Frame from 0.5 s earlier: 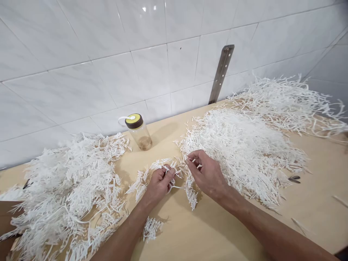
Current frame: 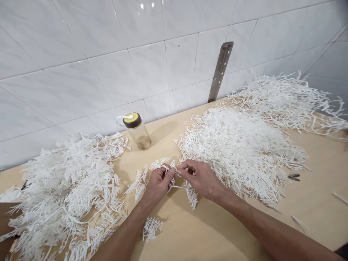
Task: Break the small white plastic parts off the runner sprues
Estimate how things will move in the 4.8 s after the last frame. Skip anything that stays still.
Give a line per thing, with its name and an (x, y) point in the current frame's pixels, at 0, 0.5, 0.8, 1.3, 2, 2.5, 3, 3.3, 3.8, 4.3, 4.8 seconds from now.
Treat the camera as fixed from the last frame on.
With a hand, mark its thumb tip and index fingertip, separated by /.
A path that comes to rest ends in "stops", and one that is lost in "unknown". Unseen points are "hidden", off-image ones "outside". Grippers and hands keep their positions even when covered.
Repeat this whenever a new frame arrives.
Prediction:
left hand: (176, 168)/(172, 179) (173, 166)/(170, 175) (174, 167)/(172, 173) (177, 168)/(175, 171) (175, 168)/(174, 175) (175, 169)/(174, 174) (173, 166)/(171, 172) (175, 168)/(170, 177) (177, 170)/(171, 181) (179, 173)/(171, 184) (180, 173)/(172, 184)
right hand: (180, 171)/(178, 173) (176, 181)/(175, 187) (189, 163)/(186, 160) (181, 169)/(181, 173) (178, 171)/(178, 173) (181, 174)/(181, 177) (186, 165)/(187, 167) (190, 160)/(187, 159) (182, 170)/(178, 172) (190, 163)/(188, 169) (182, 171)/(175, 171)

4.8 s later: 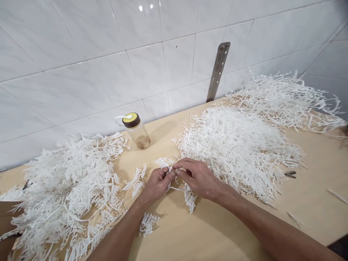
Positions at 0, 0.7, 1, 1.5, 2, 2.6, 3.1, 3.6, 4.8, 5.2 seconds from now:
left hand: (177, 171)/(170, 182) (179, 173)/(169, 184) (178, 172)/(175, 181) (177, 174)/(174, 166) (175, 169)/(170, 170) (170, 164)/(172, 177) (169, 162)/(170, 178) (174, 167)/(172, 179) (173, 170)/(169, 177) (175, 171)/(168, 178)
right hand: (180, 170)/(173, 170) (182, 169)/(180, 173) (192, 157)/(190, 160) (193, 156)/(191, 158) (181, 170)/(176, 171) (178, 173)/(177, 177) (182, 175)/(179, 175) (183, 176)/(179, 176) (178, 169)/(180, 175) (180, 168)/(181, 173)

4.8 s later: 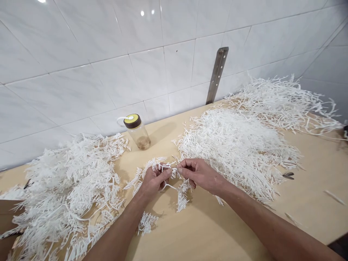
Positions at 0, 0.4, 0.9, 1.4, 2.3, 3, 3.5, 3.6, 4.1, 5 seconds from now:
right hand: (178, 169)/(180, 175) (180, 168)/(181, 173) (179, 171)/(177, 174) (178, 172)/(178, 175) (185, 162)/(182, 163) (178, 168)/(176, 169) (180, 165)/(177, 169) (180, 165)/(178, 170) (192, 156)/(191, 160) (177, 170)/(175, 170)

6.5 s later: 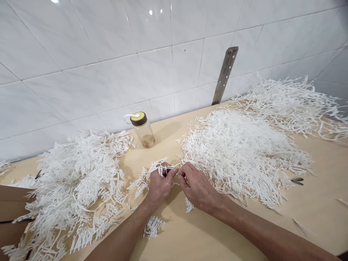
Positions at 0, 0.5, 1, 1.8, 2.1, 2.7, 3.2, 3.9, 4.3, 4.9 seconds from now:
white branching plastic sprue: (166, 169) (159, 164) (162, 165) (166, 168) (166, 168) (167, 169) (167, 167) (168, 169) (162, 166) (166, 167)
left hand: (178, 167)/(173, 176) (167, 157)/(168, 166) (173, 161)/(168, 170) (175, 165)/(173, 170) (177, 167)/(175, 170) (176, 166)/(174, 171) (177, 164)/(175, 169) (176, 166)/(173, 170) (172, 161)/(167, 169) (176, 164)/(172, 173)
right hand: (183, 174)/(183, 180) (189, 162)/(190, 165) (183, 164)/(179, 164) (179, 168)/(183, 177) (179, 170)/(180, 174) (180, 170)/(179, 170) (179, 168)/(179, 171) (180, 176)/(180, 178) (188, 164)/(188, 164) (178, 169)/(177, 171)

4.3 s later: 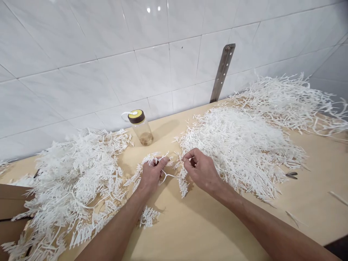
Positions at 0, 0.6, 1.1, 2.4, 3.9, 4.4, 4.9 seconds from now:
left hand: (169, 158)/(165, 166) (173, 161)/(170, 170) (174, 163)/(171, 169) (171, 160)/(167, 168) (175, 164)/(171, 174) (172, 161)/(168, 170) (169, 160)/(171, 161)
right hand: (186, 161)/(186, 161) (176, 166)/(175, 167) (176, 168)/(177, 172) (189, 158)/(187, 158) (189, 154)/(187, 152) (179, 166)/(177, 170) (177, 167)/(177, 171)

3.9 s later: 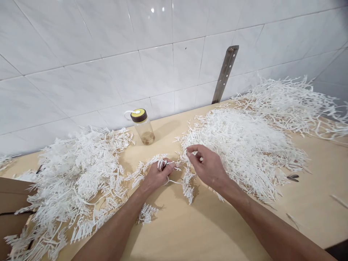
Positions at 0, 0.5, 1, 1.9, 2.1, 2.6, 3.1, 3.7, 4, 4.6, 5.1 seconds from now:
left hand: (176, 164)/(172, 173) (173, 160)/(169, 169) (170, 159)/(171, 160) (175, 162)/(170, 169) (176, 163)/(173, 168) (176, 163)/(173, 170) (175, 161)/(171, 169) (176, 162)/(172, 169) (176, 163)/(172, 168) (176, 163)/(171, 169) (175, 161)/(170, 168)
right hand: (190, 154)/(188, 152) (180, 165)/(177, 169) (178, 166)/(178, 170) (179, 167)/(178, 164) (177, 167)/(177, 170) (177, 166)/(179, 172) (181, 165)/(181, 170) (177, 168)/(176, 172) (177, 168)/(178, 174) (178, 169)/(180, 175) (177, 175)/(180, 181)

